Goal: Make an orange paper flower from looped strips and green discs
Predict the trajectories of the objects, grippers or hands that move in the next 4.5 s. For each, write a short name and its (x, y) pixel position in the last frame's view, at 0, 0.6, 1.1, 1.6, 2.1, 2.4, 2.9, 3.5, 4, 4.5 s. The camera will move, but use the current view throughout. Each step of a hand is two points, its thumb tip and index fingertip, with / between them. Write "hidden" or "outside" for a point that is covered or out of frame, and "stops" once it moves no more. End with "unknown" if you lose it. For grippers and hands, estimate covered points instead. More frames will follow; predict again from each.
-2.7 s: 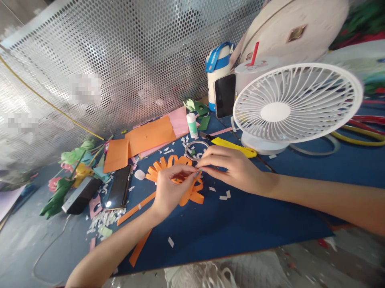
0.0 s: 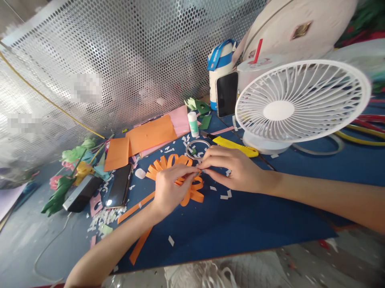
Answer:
small piece of double-sided tape: (200, 169) (198, 168) (201, 170) (200, 170) (203, 171) (204, 173) (163, 203) hidden hidden hidden
left hand: (194, 172)/(201, 173) (193, 171)/(201, 171) (196, 174)/(202, 174) (195, 173)/(201, 174) (196, 175)/(202, 177) (195, 175)/(204, 177) (153, 197)/(160, 200) (157, 197)/(168, 204) (154, 179)/(157, 178) (176, 172)/(177, 179)
right hand: (205, 168)/(200, 171) (202, 167)/(199, 170) (205, 169)/(200, 173) (204, 169)/(199, 172) (206, 170)/(202, 174) (209, 157)/(207, 163) (220, 159)/(210, 168) (168, 196)/(163, 199) (172, 182)/(175, 183) (189, 187)/(185, 186)

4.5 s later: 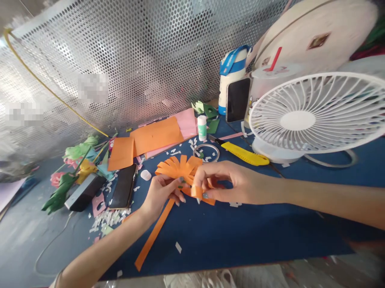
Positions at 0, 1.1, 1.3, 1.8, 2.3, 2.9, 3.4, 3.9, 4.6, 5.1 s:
left hand: (187, 176)/(186, 183) (192, 178)/(192, 179) (191, 179)/(192, 179) (192, 180)/(192, 180) (179, 169)/(181, 171) (183, 172)/(187, 180) (188, 178)/(193, 183) (189, 180)/(194, 184) (189, 180)/(195, 185) (189, 180)/(194, 189)
right hand: (204, 194)/(200, 193) (202, 185)/(213, 190) (201, 185)/(214, 190) (199, 183)/(210, 188) (201, 183)/(197, 188) (196, 186)/(205, 192) (193, 182)/(208, 188) stops

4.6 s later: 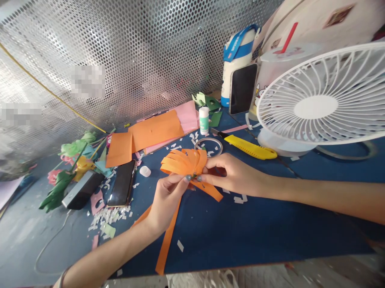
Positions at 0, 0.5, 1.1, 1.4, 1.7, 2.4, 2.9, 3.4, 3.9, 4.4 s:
thin white tape roll: (209, 147) (209, 147) (209, 147) (209, 147) (209, 147) (209, 147) (209, 147) (209, 147) (209, 146) (204, 136)
left hand: (191, 176)/(197, 181) (191, 176)/(197, 185) (188, 173)/(192, 179) (195, 176)/(192, 178) (189, 171)/(187, 173) (195, 178)/(196, 177) (195, 179)/(194, 178) (193, 177)/(192, 174) (190, 176)/(187, 175) (182, 170)/(183, 185)
right hand: (195, 180)/(209, 184) (197, 177)/(211, 183) (200, 172)/(211, 180) (198, 179)/(205, 185) (206, 161)/(200, 164) (201, 169)/(197, 170) (202, 170)/(201, 174) (202, 173)/(196, 177) (207, 154)/(208, 153) (212, 141)/(210, 139)

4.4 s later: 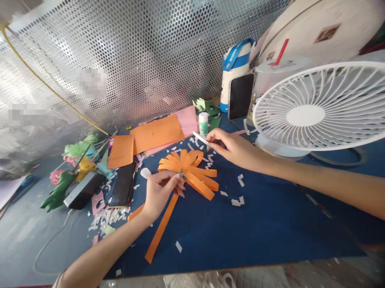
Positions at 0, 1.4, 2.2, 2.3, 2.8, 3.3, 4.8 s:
orange looped paper flower: (186, 171) (196, 176) stops
thin white tape roll: (203, 140) (209, 144) (200, 143) (209, 132) (209, 147) stops
small piece of double-sided tape: hidden hidden (210, 160) (223, 182) (205, 147) (213, 153) (210, 156)
left hand: (181, 172)/(182, 187) (205, 149)/(210, 151) (211, 173)/(222, 180) (212, 180)/(229, 188) (186, 153)/(204, 150) (182, 150)/(215, 155) (188, 167)/(208, 162)
right hand: (211, 145)/(210, 143) (210, 148)/(209, 150) (212, 141)/(210, 144) (213, 137)/(211, 139) (210, 146)/(202, 144) (212, 149)/(214, 153) (211, 152)/(211, 155)

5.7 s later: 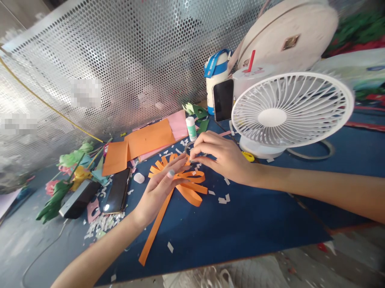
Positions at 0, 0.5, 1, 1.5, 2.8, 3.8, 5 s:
left hand: (174, 168)/(189, 159) (171, 169)/(186, 166) (175, 170)/(189, 162) (161, 172)/(164, 191) (179, 183)/(179, 183) (176, 189)/(178, 190) (177, 189)/(178, 191)
right hand: (191, 156)/(192, 159) (190, 155)/(189, 154) (190, 157)/(191, 161) (191, 160)/(192, 164) (183, 182)/(182, 184) (183, 187)/(185, 189) (182, 185)/(185, 184)

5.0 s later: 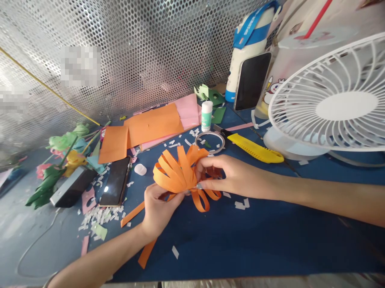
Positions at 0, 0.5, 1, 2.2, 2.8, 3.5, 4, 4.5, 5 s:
orange looped paper flower: (185, 175) (185, 174) (183, 174) (179, 171) (181, 160) (185, 167) stops
thin white tape roll: (210, 142) (210, 142) (210, 142) (210, 142) (210, 142) (210, 142) (210, 142) (208, 142) (219, 166)
left hand: (187, 188)/(187, 190) (185, 188)/(186, 187) (188, 185)/(186, 183) (172, 170)/(177, 190) (159, 165)/(167, 149) (164, 190)/(176, 189) (183, 178)/(191, 180) (171, 238)/(172, 256) (173, 262)/(190, 244)
right hand: (195, 186)/(199, 184) (196, 182)/(194, 183) (197, 184)/(196, 179) (197, 178)/(193, 175) (195, 139)/(186, 139) (191, 260)/(172, 248) unknown

